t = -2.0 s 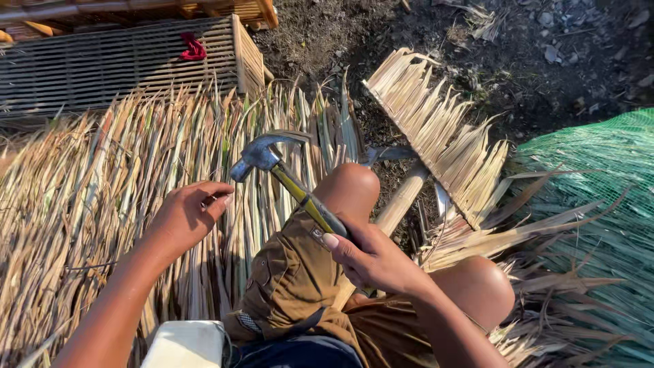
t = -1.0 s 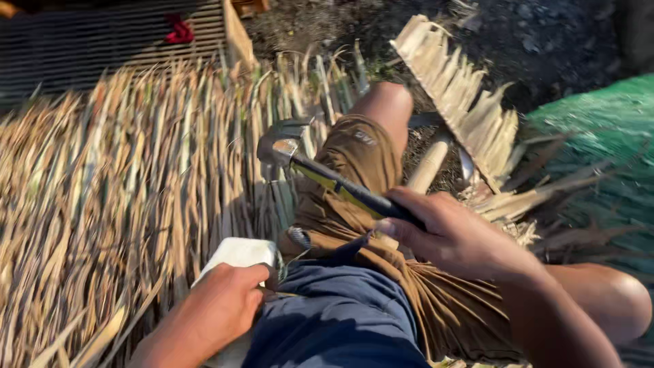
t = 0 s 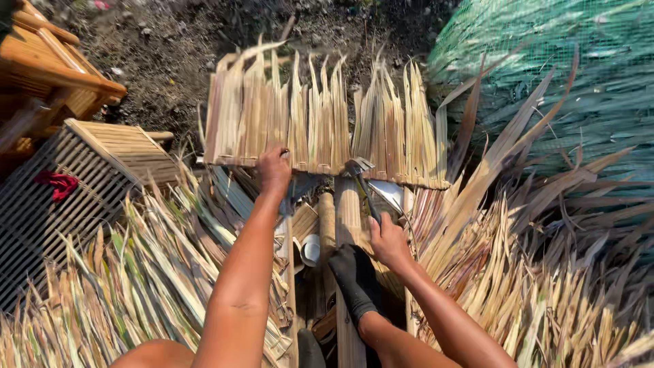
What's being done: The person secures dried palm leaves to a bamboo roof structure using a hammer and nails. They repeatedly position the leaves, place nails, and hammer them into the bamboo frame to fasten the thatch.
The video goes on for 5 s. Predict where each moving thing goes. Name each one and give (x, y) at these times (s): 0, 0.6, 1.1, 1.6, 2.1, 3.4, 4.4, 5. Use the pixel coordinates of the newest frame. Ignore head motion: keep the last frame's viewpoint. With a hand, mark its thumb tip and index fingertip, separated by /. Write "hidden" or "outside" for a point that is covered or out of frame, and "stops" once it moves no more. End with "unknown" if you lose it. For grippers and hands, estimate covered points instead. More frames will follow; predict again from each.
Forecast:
claw hammer with yellow and black handle: (367, 191) (335, 181) (331, 184) (333, 185) (316, 174) (313, 156) (297, 180) (186, 200)
left hand: (283, 155)/(286, 148) (286, 159)/(285, 156) (286, 161)/(286, 159) (302, 172)/(299, 166) (308, 174)/(305, 167) (293, 194)/(286, 165) (288, 192)/(286, 166) (122, 321)/(121, 317)
right hand: (372, 219)/(381, 223) (346, 206)/(357, 209) (341, 210)/(352, 213) (342, 208)/(355, 214) (325, 199)/(339, 202) (330, 196)/(339, 199) (311, 192)/(326, 192) (258, 238)/(278, 215)

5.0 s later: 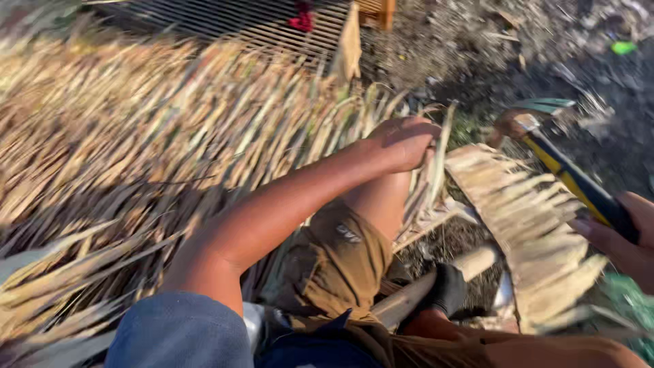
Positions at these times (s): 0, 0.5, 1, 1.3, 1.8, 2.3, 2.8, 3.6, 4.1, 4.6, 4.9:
claw hammer with yellow and black handle: (557, 166) (162, 293) outside outside outside outside outside outside (529, 302) (561, 323) (518, 326)
tan and reddish palm thatch panel: hidden outside outside outside outside outside outside (653, 53) (526, 229) (535, 221) (519, 231)
left hand: (423, 152)/(419, 149) outside outside outside outside outside outside (585, 105)/(582, 107) (466, 242)/(471, 242) (492, 229)/(492, 228) (483, 234)/(482, 232)
right hand: (561, 224)/(578, 229) (210, 320)/(237, 305) outside outside outside outside outside outside (515, 311)/(508, 317) (539, 334)/(528, 342) (503, 334)/(488, 341)

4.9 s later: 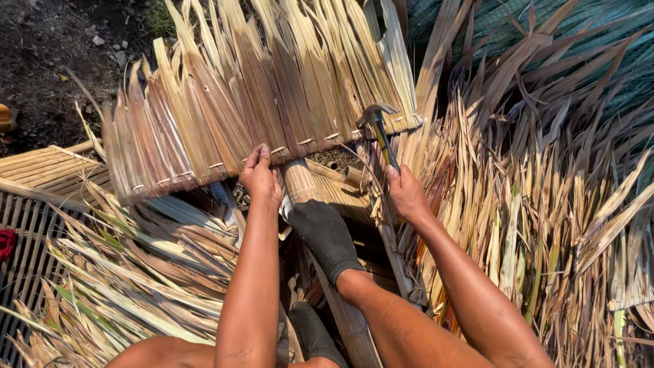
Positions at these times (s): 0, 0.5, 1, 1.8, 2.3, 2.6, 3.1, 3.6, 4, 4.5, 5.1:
claw hammer with yellow and black handle: (383, 140) (387, 143) (396, 153) (390, 142) (460, 131) (397, 131) (289, 201) outside outside outside (220, 177)
tan and reddish palm thatch panel: (261, 102) (248, 99) (250, 97) (249, 98) (246, 107) (241, 105) (237, 96) stops
left hand: (264, 152)/(262, 149) (347, 129)/(352, 123) (355, 137)/(359, 132) (336, 152)/(348, 133) (331, 145)/(346, 130) (329, 153)/(347, 135) (176, 295)/(173, 275) outside outside outside (147, 244)/(143, 237)
right hand: (389, 168)/(395, 182) (393, 169)/(396, 182) (396, 185)/(398, 195) (401, 177)/(400, 190) (412, 180)/(406, 183) (392, 175)/(390, 188) (348, 229)/(373, 238) outside outside outside (253, 192)/(285, 187)

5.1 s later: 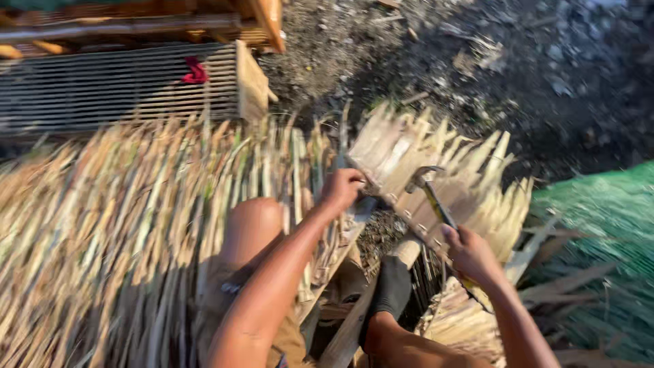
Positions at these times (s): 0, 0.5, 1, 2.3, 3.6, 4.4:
claw hammer with yellow and black handle: (437, 206) (425, 202) (408, 202) (407, 209) (402, 197) (404, 197)
tan and reddish palm thatch panel: (445, 179) (445, 179) (436, 187) (436, 195) (435, 192) (436, 188)
left hand: (361, 184)/(362, 180) (373, 166)/(371, 162) (369, 170)/(370, 168) (375, 196)/(375, 192) (374, 197)/(373, 194) (366, 181)/(364, 180)
right hand: (445, 228)/(451, 244) (426, 222)/(425, 236) (411, 220)/(417, 232) (410, 227)/(416, 237) (402, 218)/(407, 227) (408, 220)/(412, 228)

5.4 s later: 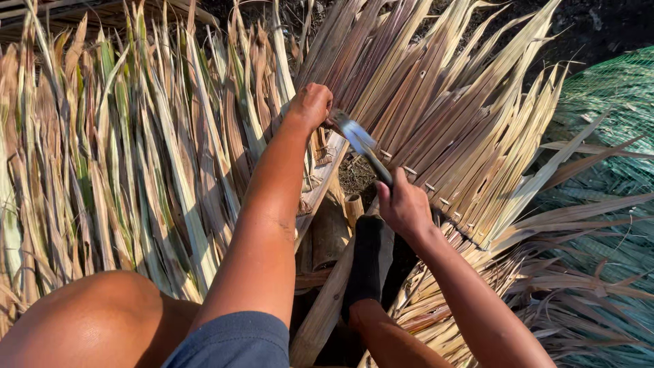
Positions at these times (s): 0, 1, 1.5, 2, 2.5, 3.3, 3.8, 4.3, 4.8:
claw hammer with yellow and black handle: (369, 155) (358, 175) (30, 354) outside outside outside hidden (626, 243) (455, 230)
tan and reddish palm thatch panel: (429, 118) (426, 148) (328, 279) (328, 279) (328, 279) (328, 279) (328, 279) (328, 279) hidden
purplish brown palm thatch panel: hidden hidden outside outside outside outside hidden (417, 82) (428, 141)
left hand: (323, 116)/(322, 115) (299, 129)/(305, 127) outside outside outside outside unknown
right hand: (381, 185)/(392, 176) (372, 205)/(387, 211) outside outside outside outside unknown

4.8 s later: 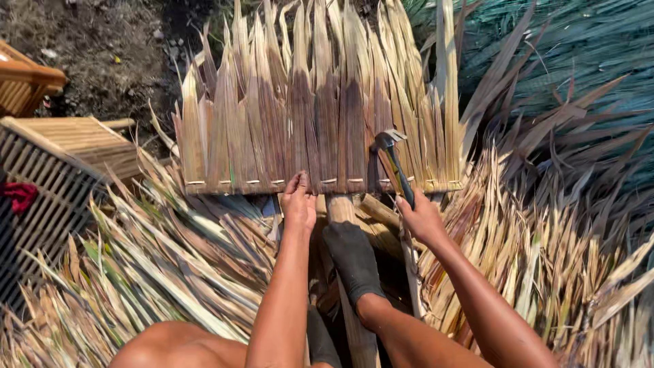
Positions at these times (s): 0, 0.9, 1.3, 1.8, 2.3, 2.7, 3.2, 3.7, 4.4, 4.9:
claw hammer with yellow and black handle: (396, 167) (432, 189) (433, 189) (434, 192) (449, 196) (428, 192) (426, 196) (429, 200) (567, 213) (419, 193)
left hand: (305, 178)/(305, 174) (310, 174)/(309, 170) (339, 196)/(341, 188) (398, 174)/(402, 172) (398, 174)/(402, 175) (393, 181)/(394, 178) (372, 174)/(368, 177) (374, 171)/(371, 175) (373, 173)/(367, 178) (367, 175)/(362, 179)
right hand: (399, 199)/(406, 200) (435, 213)/(436, 225) (430, 219)/(430, 230) (436, 220)/(434, 235) (438, 228)/(433, 240) (426, 219)/(427, 232) (425, 222)/(425, 235) (428, 223)/(422, 239) (462, 232)/(452, 227) (423, 225)/(420, 239)

